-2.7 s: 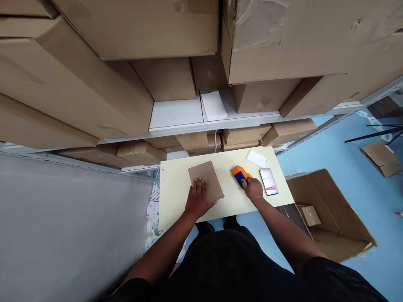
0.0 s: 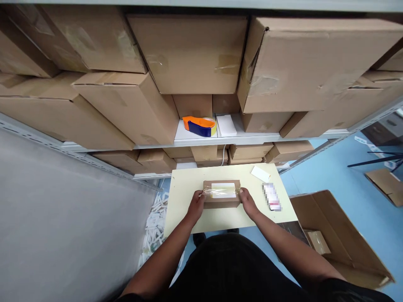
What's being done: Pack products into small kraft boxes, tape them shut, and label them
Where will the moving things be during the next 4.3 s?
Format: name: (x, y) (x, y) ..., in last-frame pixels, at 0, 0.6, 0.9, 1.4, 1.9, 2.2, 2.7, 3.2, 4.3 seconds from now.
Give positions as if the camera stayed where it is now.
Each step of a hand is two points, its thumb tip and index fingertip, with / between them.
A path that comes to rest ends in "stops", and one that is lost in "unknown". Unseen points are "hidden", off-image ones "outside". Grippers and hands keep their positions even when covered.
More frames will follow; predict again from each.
white label with yellow corner: (261, 174) (261, 174) (261, 174) (261, 174) (258, 169) (261, 170) (261, 167) (246, 166) (244, 172)
left hand: (204, 193)/(205, 194) (200, 198)/(200, 197) (211, 189)/(213, 187) (265, 176)/(263, 178) (269, 176)/(265, 175) (267, 174)/(265, 177) (253, 163)/(251, 164) (243, 164)/(242, 167) (226, 173)/(226, 176)
right hand: (240, 191)/(238, 191) (239, 197)/(238, 198) (244, 205)/(241, 209) (254, 201)/(254, 205) (263, 199)/(262, 202) (263, 198)/(263, 201) (262, 178)/(260, 178) (252, 173)/(254, 164) (242, 174)/(241, 175)

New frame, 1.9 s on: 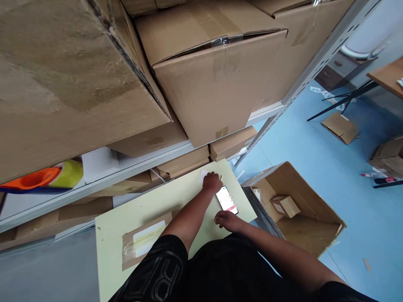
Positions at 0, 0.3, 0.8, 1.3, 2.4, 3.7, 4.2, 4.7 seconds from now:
white label with yellow corner: (207, 178) (209, 178) (206, 178) (192, 179) (140, 242) (110, 274) (117, 275) (118, 274)
left hand: (221, 182)/(219, 180) (218, 181)/(217, 184) (196, 176)/(195, 178) (186, 179)/(187, 183) (107, 260)/(117, 255) outside outside (92, 301)/(100, 301)
right hand: (214, 220)/(215, 223) (214, 219)/(215, 221) (209, 193)/(208, 191) (202, 186)/(203, 171) (139, 245)/(148, 237) (117, 273)/(128, 258) (126, 272)/(134, 265) (125, 271)/(134, 268)

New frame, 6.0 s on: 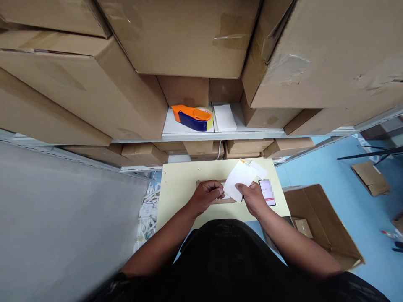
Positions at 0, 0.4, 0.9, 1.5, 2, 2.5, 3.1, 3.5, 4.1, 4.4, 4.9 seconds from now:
white label with yellow corner: (239, 180) (238, 183) (242, 179) (242, 175) (241, 180) (219, 188) (214, 193) (209, 189) (206, 194) (200, 206) (216, 199)
left hand: (223, 191)/(222, 194) (223, 190)/(221, 195) (226, 198)/(224, 200) (223, 195)/(223, 197) (224, 199)/(222, 202) (221, 195)/(220, 199) (186, 210)/(187, 211) (129, 228)/(130, 234) (141, 203)/(145, 204) (186, 187)/(192, 196) (207, 193)/(206, 187)
right hand: (236, 184)/(235, 185) (236, 186)/(234, 187) (239, 175)/(237, 174) (241, 171)/(239, 171) (240, 176)/(239, 177) (229, 194)/(231, 190) (224, 183)/(223, 186) (216, 184)/(216, 188) (214, 192)/(215, 196) (218, 205)/(215, 205) (229, 198)/(232, 195)

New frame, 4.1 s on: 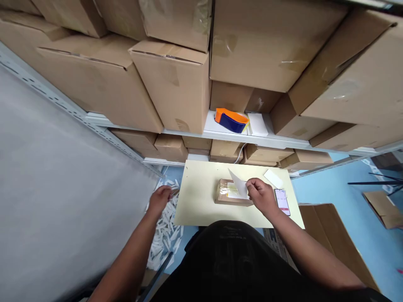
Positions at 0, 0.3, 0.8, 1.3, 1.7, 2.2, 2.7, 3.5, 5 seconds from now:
small kraft box: (234, 193) (234, 193) (234, 193) (234, 193) (234, 193) (234, 192) (234, 191) (313, 190) hidden
white label with yellow corner: (239, 185) (234, 195) (245, 192) (245, 189) (244, 188) (238, 189) (239, 190) (331, 194) hidden
left hand: (172, 188)/(173, 190) (222, 176)/(223, 186) (238, 186)/(236, 181) (238, 183)/(235, 177) (233, 181)/(232, 177) (226, 183)/(230, 182) (225, 186)/(221, 185) (320, 181)/(311, 175) (316, 187)/(309, 186)
right hand: (248, 184)/(247, 188) (253, 195)/(250, 195) (257, 193)/(259, 192) (256, 186)/(256, 189) (255, 186)/(257, 192) (249, 188)/(249, 188) (255, 187)/(256, 192) (363, 209)/(350, 209) (364, 215)/(355, 218)

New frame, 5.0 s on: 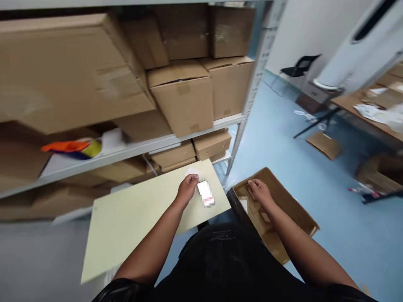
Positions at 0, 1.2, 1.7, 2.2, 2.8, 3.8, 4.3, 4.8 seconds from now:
green and white product box: hidden outside outside outside outside outside (127, 234) (114, 226)
white bottle with silver lid: hidden hidden hidden hidden hidden hidden (128, 232) (114, 225)
left hand: (197, 178)/(199, 178) outside outside outside outside outside (99, 250)/(108, 246) (106, 231)/(108, 232)
right hand: (249, 181)/(248, 186) outside outside outside outside outside (140, 238)/(140, 226) (116, 230)/(119, 221)

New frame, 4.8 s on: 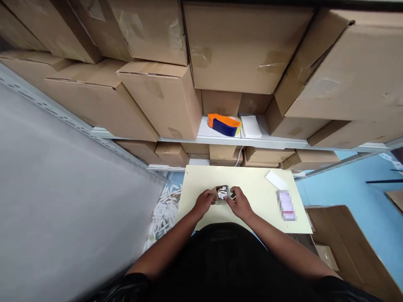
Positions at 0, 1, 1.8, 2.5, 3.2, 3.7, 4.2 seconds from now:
green and white product box: (222, 194) (223, 195) (218, 206) (223, 207) (223, 207) (224, 204) (225, 203)
white bottle with silver lid: (222, 193) (229, 187) (220, 182) (222, 186) (222, 186) (225, 193) (235, 191)
left hand: (215, 195)/(214, 196) (220, 204)/(221, 187) (208, 189)/(223, 187) (212, 198)/(216, 188) (212, 194)/(219, 189) (214, 197)/(225, 195) (221, 198)/(219, 192)
right hand: (227, 198)/(228, 192) (227, 195)/(230, 182) (221, 176)/(223, 171) (227, 177)/(228, 170) (227, 178)/(229, 177) (241, 171)/(239, 168) (238, 184)/(248, 174)

